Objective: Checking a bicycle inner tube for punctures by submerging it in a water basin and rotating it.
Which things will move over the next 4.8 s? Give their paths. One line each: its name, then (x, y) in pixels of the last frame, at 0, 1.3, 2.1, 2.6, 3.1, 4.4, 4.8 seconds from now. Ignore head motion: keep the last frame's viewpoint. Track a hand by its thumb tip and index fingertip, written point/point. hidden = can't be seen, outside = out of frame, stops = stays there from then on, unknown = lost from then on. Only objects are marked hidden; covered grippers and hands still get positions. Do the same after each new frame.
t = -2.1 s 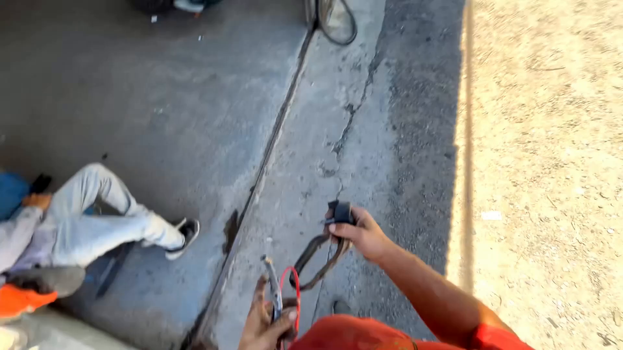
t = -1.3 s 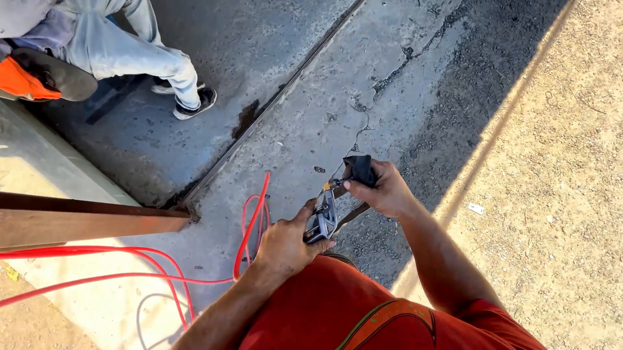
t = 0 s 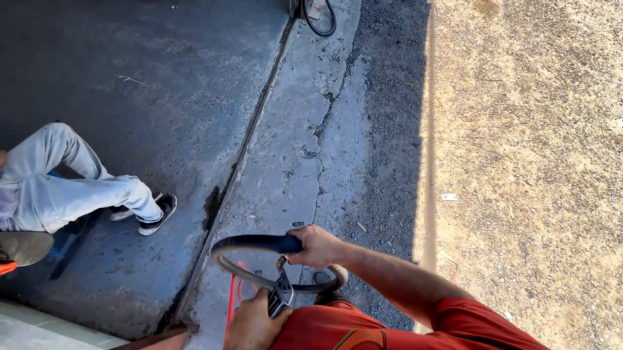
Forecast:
black bicycle inner tube: (268, 243) (291, 199) (293, 186) (292, 182) (284, 189) (273, 184) (272, 181)
metal air inflator with red hose: (280, 295) (337, 236) (337, 227) (333, 225) (332, 228) (330, 220) (333, 217)
left hand: (288, 310)/(271, 298) (350, 248)/(330, 246) (352, 237)/(329, 236) (345, 235)/(323, 236) (346, 240)/(325, 238) (343, 234)/(322, 229) (344, 229)/(323, 225)
right hand: (290, 259)/(293, 252) (338, 208)/(331, 203) (334, 204)/(337, 199) (333, 199)/(331, 192) (335, 200)/(332, 190) (334, 193)/(329, 184) (334, 191)/(330, 179)

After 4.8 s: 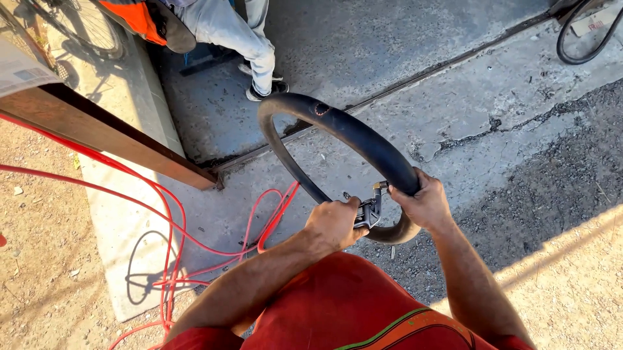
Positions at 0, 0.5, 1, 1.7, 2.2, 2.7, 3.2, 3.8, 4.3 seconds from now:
black bicycle inner tube: (352, 133) (346, 133) (332, 147) (335, 91) (378, 38) (358, 40) (389, 58) outside outside
metal air inflator with red hose: (368, 212) (363, 213) (348, 216) outside outside hidden hidden hidden hidden
left hand: (365, 231)/(353, 209) (359, 234)/(348, 210) (340, 231)/(338, 205) outside outside (269, 195)/(262, 155) (409, 80)/(398, 67) outside outside
right hand: (393, 194)/(402, 181) (390, 194)/(397, 182) (373, 205)/(383, 193) (385, 173)/(414, 163) (376, 155)/(390, 160) (338, 108)/(351, 103) (381, 164)/(403, 138) (455, 57)/(470, 57) outside

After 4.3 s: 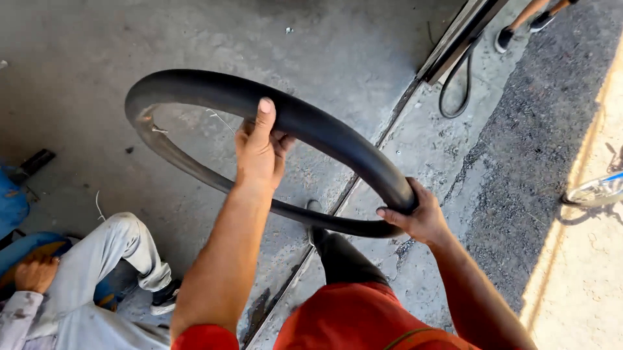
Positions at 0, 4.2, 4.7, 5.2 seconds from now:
black bicycle inner tube: (292, 117) outside outside outside
right hand: (382, 214)/(397, 190) outside outside outside

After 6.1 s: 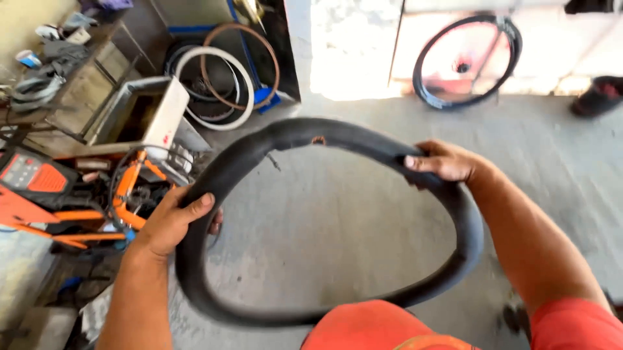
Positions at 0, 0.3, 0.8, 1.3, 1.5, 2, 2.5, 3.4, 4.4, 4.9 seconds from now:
black bicycle inner tube: (321, 133) (270, 73) outside (100, 34) (110, 63) (133, 109) (137, 118) stops
left hand: (218, 196)/(219, 205) (193, 127)/(193, 134) (94, 50)/(96, 59) (103, 105)/(78, 103) (107, 113)/(93, 115) (132, 142)/(124, 147) (141, 143)/(129, 144) (144, 147)/(132, 148) (142, 145)/(128, 144) (140, 143)/(127, 143)
right hand: (401, 163)/(408, 177) (349, 88)/(357, 105) outside (164, 12)/(159, 9) (162, 37)/(163, 36) (174, 84)/(163, 86) (178, 89)/(168, 93) stops

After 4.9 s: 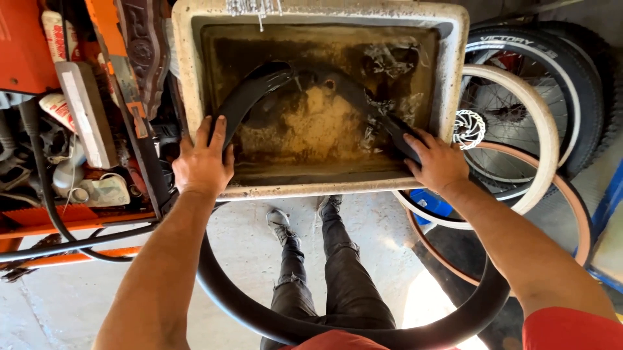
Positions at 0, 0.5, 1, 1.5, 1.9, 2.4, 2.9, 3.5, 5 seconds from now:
black bicycle inner tube: (321, 76) (316, 69) (334, 101) (340, 333) outside (334, 92) outside (378, 3) (374, 9)
left hand: (228, 148)/(222, 117) (230, 156)/(218, 118) (147, 205)/(120, 172) (154, 294)/(136, 266) outside (208, 210)/(176, 202) (241, 180)/(208, 171) (243, 180)/(213, 168) (163, 293)/(102, 270)
right hand: (409, 161)/(406, 136) (406, 161)/(403, 134) (502, 222)/(523, 207) (480, 300)/(550, 285) (610, 269)/outside (545, 69)/(576, 25) (572, 15)/outside (549, 30)/outside (590, 9)/outside

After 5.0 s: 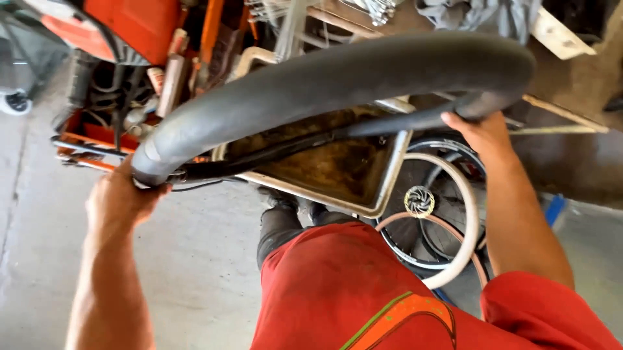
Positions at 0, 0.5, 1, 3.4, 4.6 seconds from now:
black bicycle inner tube: (336, 78) (320, 124) (303, 97) (311, 70) (329, 164)
left hand: (170, 187)/(142, 161) (156, 220)/(130, 169) (222, 184)/(201, 173) (209, 180)/(189, 171) (180, 213)/(170, 180)
right hand: (447, 116)/(466, 97) (454, 110)/(467, 98) (400, 119)/(419, 107) (438, 120)/(422, 96) (453, 111)/(469, 89)

